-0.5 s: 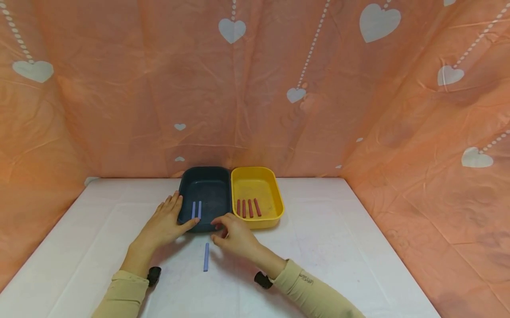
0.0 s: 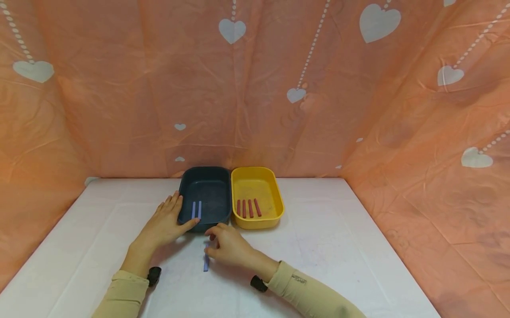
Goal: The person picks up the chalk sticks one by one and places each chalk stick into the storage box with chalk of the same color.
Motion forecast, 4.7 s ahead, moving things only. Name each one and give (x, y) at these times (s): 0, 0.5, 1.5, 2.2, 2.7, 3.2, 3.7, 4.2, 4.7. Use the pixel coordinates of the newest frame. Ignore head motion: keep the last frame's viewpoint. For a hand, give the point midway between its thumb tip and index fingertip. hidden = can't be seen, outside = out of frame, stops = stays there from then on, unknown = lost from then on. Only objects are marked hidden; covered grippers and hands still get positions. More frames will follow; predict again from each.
blue chalk stick: (206, 258) (206, 257) (206, 259) (206, 260) (208, 255) (211, 243) (211, 227) (207, 212) (204, 208)
right hand: (203, 245) (201, 252) (199, 253) (198, 251) (201, 246) (204, 234) (206, 217) (202, 203) (199, 199)

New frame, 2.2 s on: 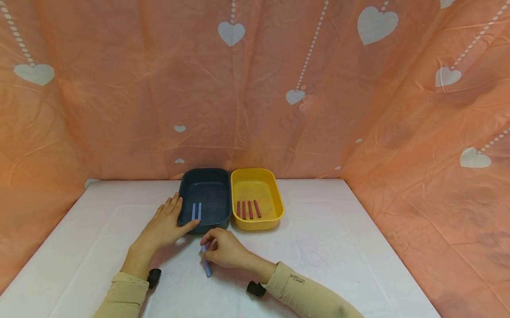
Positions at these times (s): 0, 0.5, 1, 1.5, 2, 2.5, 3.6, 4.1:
blue chalk stick: (206, 261) (208, 256) (211, 244) (211, 228) (207, 213) (204, 209) (210, 206) (211, 211)
right hand: (198, 252) (201, 247) (204, 235) (206, 218) (201, 204) (199, 200) (206, 197) (206, 202)

